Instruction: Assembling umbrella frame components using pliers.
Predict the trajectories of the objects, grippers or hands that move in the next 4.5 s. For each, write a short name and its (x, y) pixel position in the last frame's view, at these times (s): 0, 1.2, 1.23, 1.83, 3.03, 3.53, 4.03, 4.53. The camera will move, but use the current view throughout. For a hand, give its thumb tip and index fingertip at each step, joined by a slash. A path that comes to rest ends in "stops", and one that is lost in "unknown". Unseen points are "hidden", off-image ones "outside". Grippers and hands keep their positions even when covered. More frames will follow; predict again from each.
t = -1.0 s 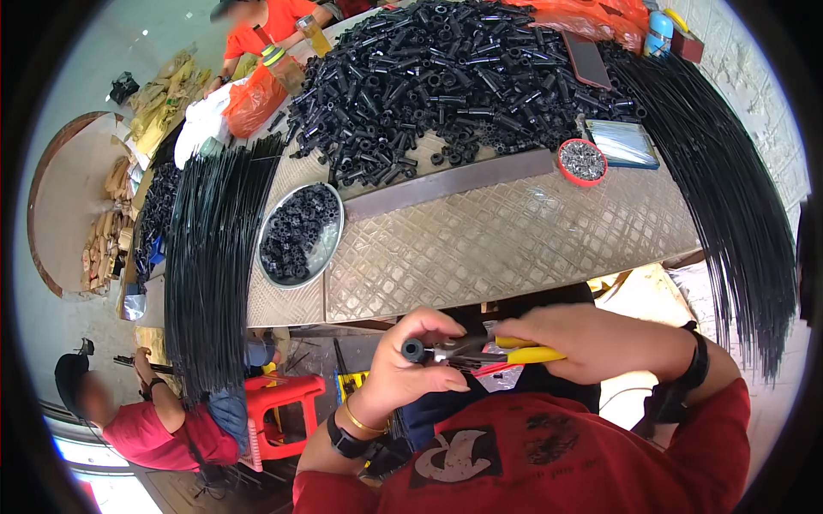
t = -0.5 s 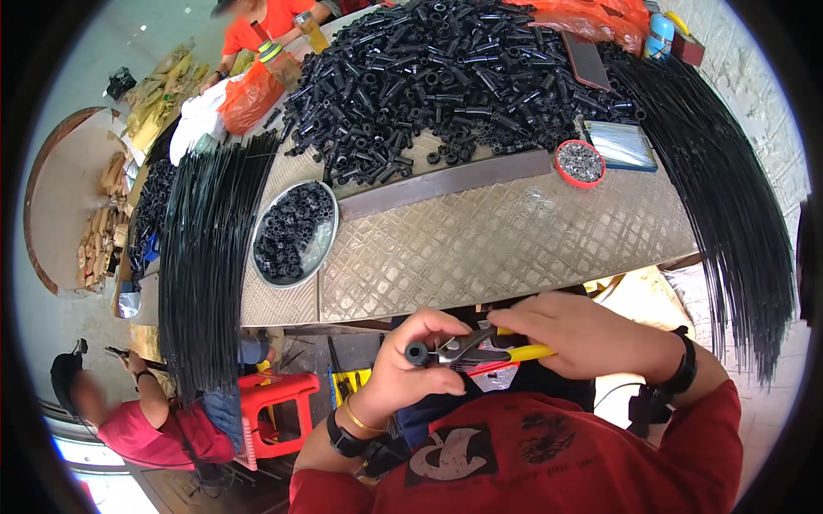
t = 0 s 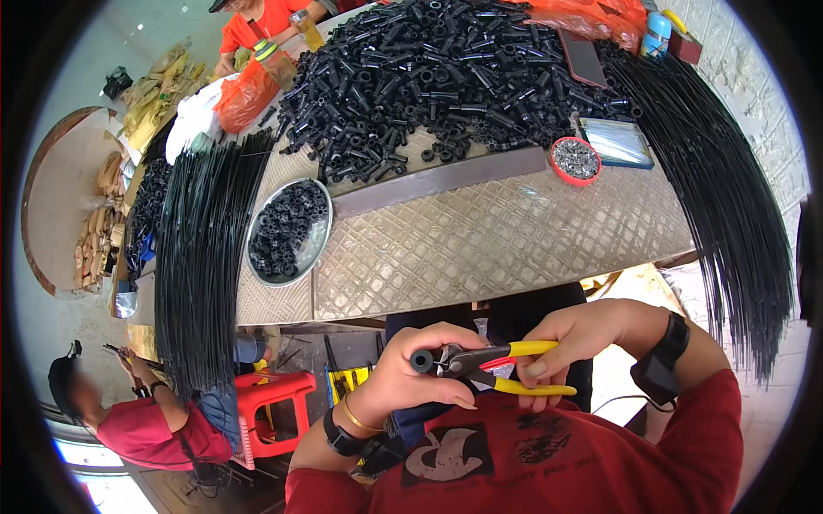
yellow-handled pliers: (495, 364) (558, 141) (555, 141) (557, 135) (454, 288) (474, 305) (461, 267) (457, 274)
black umbrella frame assembly: (431, 362) (432, 357) (430, 357) (429, 357) (414, 348) (411, 341) (436, 349) (438, 351)
left hand: (474, 408)/(479, 346) (377, 342)/(421, 321) (375, 342)/(420, 321) (380, 338)/(422, 326) (455, 348)/(412, 283) (451, 344)/(397, 275) (394, 339)/(432, 278) (411, 335)/(436, 282)
right hand: (529, 373)/(529, 388) (581, 169)/(575, 154) (581, 169)/(575, 153) (577, 162)/(576, 150) (444, 351)/(448, 348) (453, 357)/(448, 344) (451, 320)/(448, 319) (447, 328)/(445, 331)

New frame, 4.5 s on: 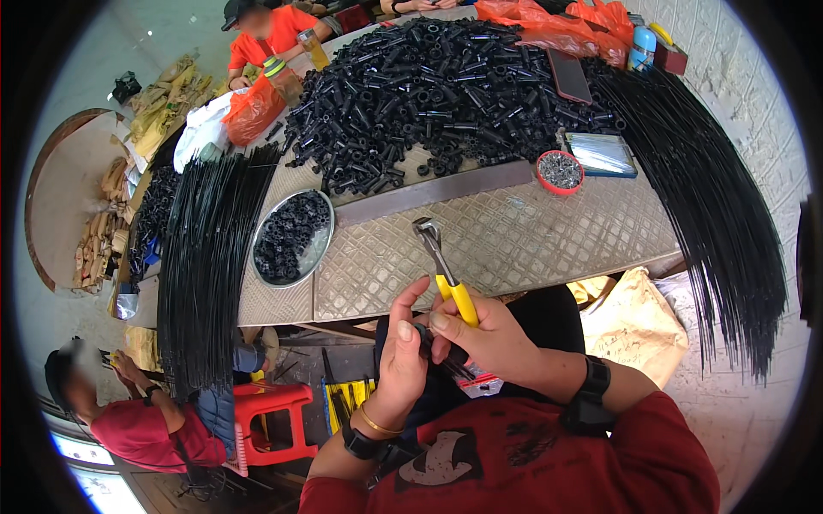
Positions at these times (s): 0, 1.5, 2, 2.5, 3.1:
yellow-handled pliers: (445, 272) (462, 328) (451, 320) (446, 329) (459, 332)
black umbrella frame assembly: (427, 343) (421, 352) (417, 351) (416, 354) (418, 358)
left hand: (402, 324)/(427, 282) (382, 309)/(429, 303) (380, 309)/(428, 304) (378, 317)/(426, 313) (387, 319)/(429, 322)
right hand: (435, 321)/(435, 326) (507, 339)/(501, 326) (495, 322)/(483, 303) (496, 333)/(497, 321) (497, 350)/(475, 326)

